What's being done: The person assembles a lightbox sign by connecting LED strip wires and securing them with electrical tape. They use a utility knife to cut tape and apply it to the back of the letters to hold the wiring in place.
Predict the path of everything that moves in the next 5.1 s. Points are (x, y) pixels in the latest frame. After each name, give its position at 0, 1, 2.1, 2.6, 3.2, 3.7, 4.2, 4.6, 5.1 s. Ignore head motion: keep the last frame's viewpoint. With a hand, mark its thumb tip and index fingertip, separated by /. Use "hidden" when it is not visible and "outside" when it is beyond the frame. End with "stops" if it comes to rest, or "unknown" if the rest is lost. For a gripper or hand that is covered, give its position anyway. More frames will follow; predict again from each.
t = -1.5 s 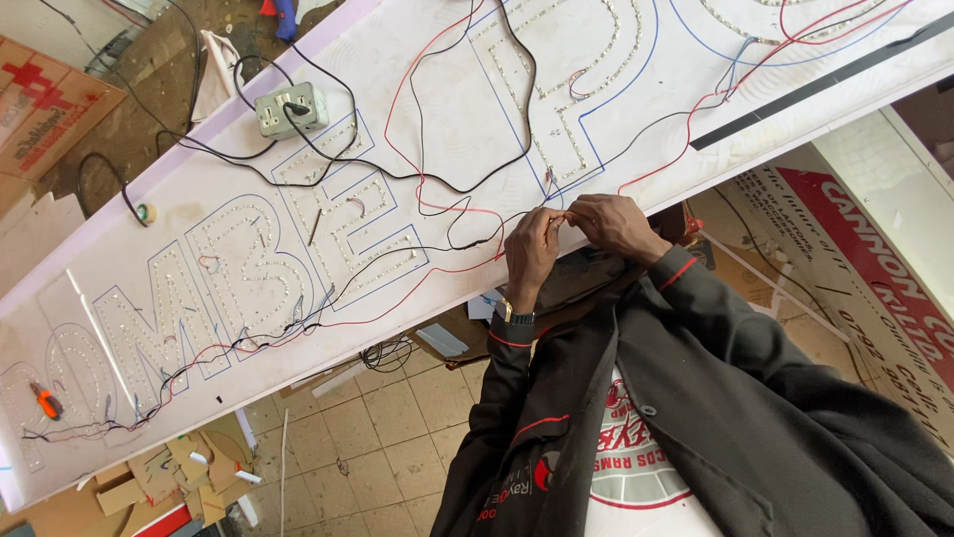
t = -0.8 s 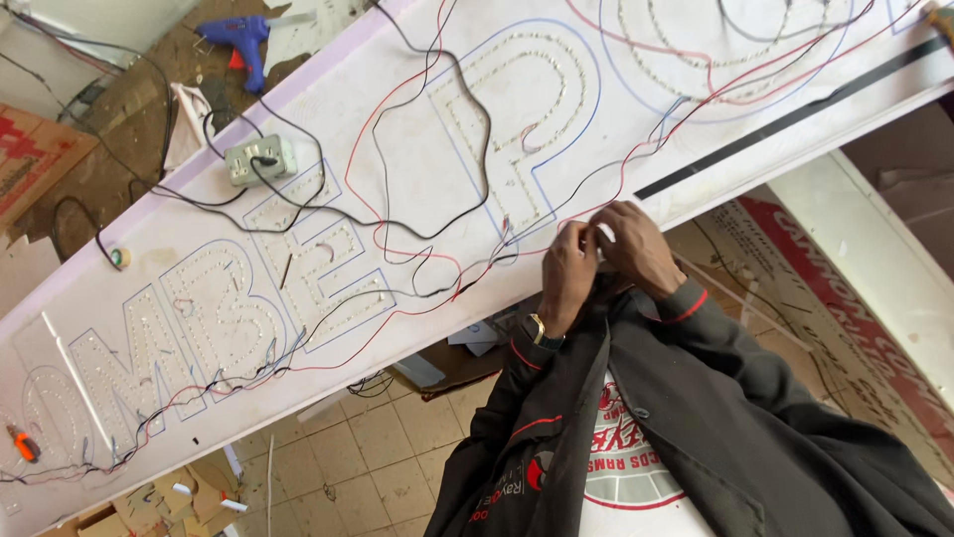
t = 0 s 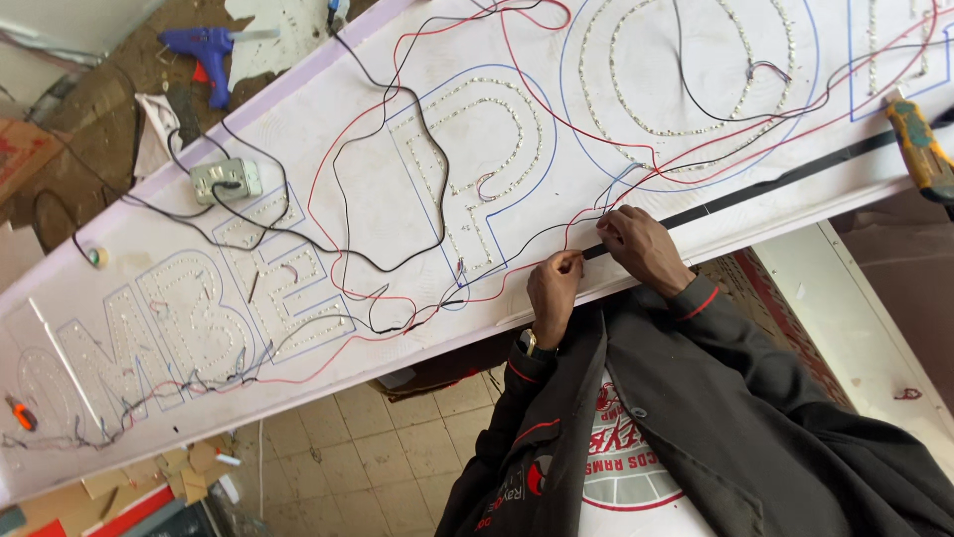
short piece of black electrical tape: (593, 251) hidden (446, 301) (450, 305) (443, 275) (434, 300) (430, 308) (434, 310) (437, 313)
thin red wire: (484, 297) (484, 297) (451, 297) (458, 287) (444, 284) (444, 287) (440, 293) stops
left hand: (579, 258)/(582, 255) (604, 276)/(609, 269) (436, 314)/(433, 325) (439, 306)/(439, 303) (421, 306)/(427, 304) (418, 317)/(418, 303) (416, 317)/(422, 311) (421, 315)/(432, 307) (420, 311)/(431, 306)
right hand: (601, 239)/(602, 229) (592, 224)/(585, 224) (438, 308)/(453, 313) (443, 310)/(447, 320) (441, 283)/(426, 288) (438, 301)/(441, 297) (430, 309)/(433, 306) (433, 315)/(442, 315) (445, 309)/(440, 307)

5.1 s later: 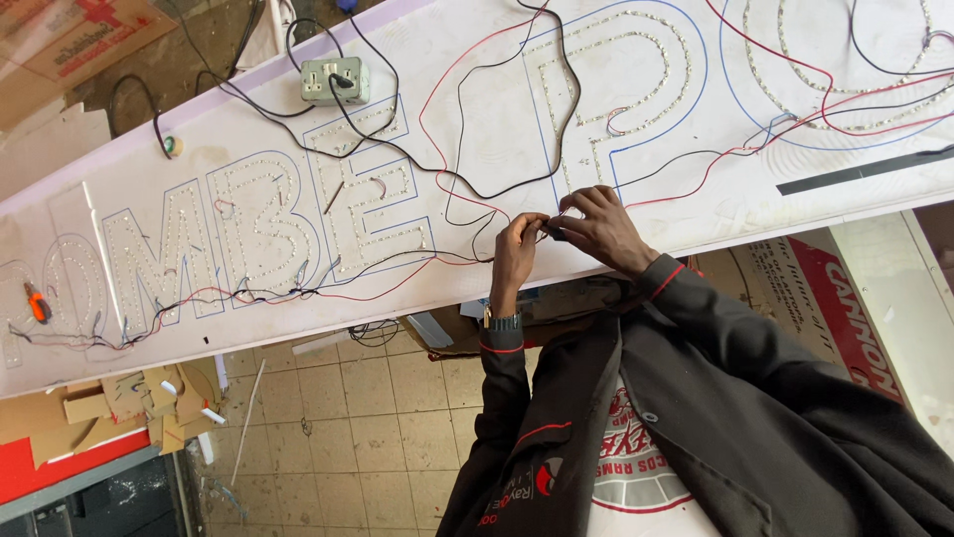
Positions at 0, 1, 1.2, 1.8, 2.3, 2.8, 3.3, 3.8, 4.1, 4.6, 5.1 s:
short piece of black electrical tape: (553, 230) (556, 214) (559, 219) (559, 219) (554, 217) (559, 219) (563, 214) (561, 206) (560, 217) (563, 206) (556, 211)
thin red wire: (549, 228) (554, 218) (556, 220) (555, 219) (553, 220) (559, 221) (560, 217) (561, 210) (558, 218) (562, 209) (556, 215)
left hand: (538, 222)/(551, 219) (556, 227)/(554, 227) (552, 226)/(555, 226) (543, 223)/(558, 220) (552, 232)/(553, 226) (550, 216)/(556, 221) (547, 224)/(553, 225) (563, 223)/(561, 222) (549, 213)/(553, 220) (550, 216)/(554, 213) (557, 225)/(556, 219)
right hand: (561, 228)/(559, 223) (544, 209)/(554, 209) (556, 203)/(552, 184) (560, 220)/(558, 214) (544, 212)/(551, 207) (577, 219)/(564, 219) (566, 207)/(565, 204) (556, 209)/(557, 206) (573, 224)/(558, 208) (569, 202)/(569, 200) (554, 210)/(555, 210)

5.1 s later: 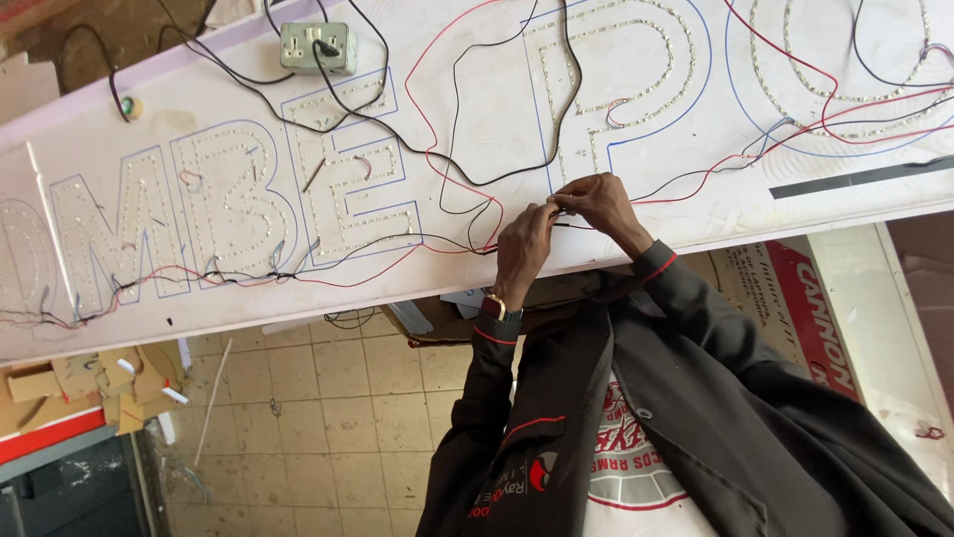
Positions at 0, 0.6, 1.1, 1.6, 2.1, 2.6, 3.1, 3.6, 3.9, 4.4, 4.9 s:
left hand: (556, 217)/(555, 211) (543, 204)/(556, 203) (541, 215)/(549, 210) (557, 217)/(566, 199) (555, 210)/(559, 210) (555, 210)/(558, 214) (552, 214)/(554, 220) (556, 214)/(556, 215) (545, 216)/(549, 217) (544, 216)/(544, 222) (528, 221)/(535, 228)
right hand: (552, 200)/(553, 200) (574, 202)/(557, 199) (556, 194)/(562, 198) (564, 191)/(564, 191) (566, 191)/(564, 181) (568, 199)/(570, 200) (567, 204)/(568, 196) (561, 209)/(570, 217) (564, 208)/(562, 204) (554, 210)/(562, 211) (559, 211)/(562, 212)

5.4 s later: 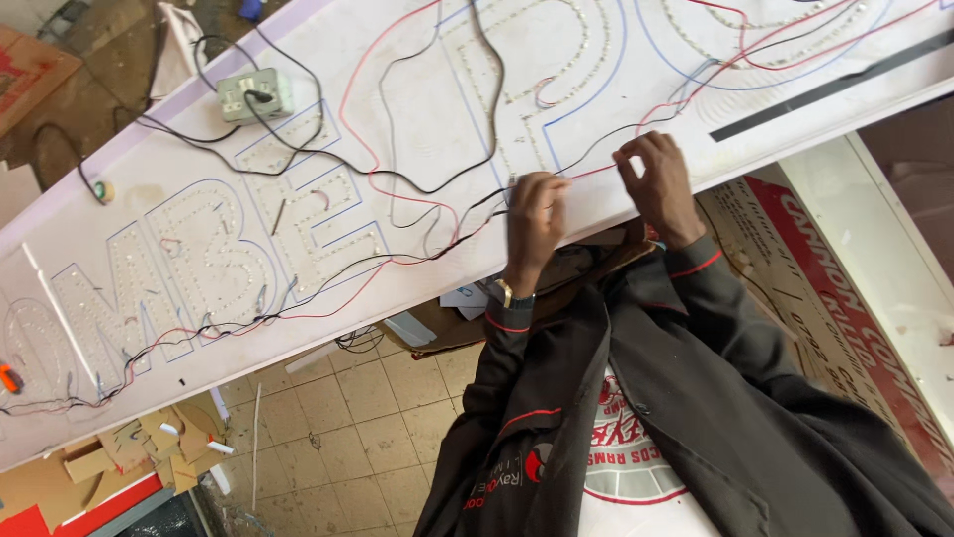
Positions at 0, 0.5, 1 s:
thin red wire: (566, 179) (540, 216) (540, 216)
left hand: (559, 194)/(569, 184) (719, 154)/(718, 148) (728, 133)/(719, 133)
right hand: (615, 155)/(619, 157) (749, 130)/(745, 121) (775, 108)/(772, 98)

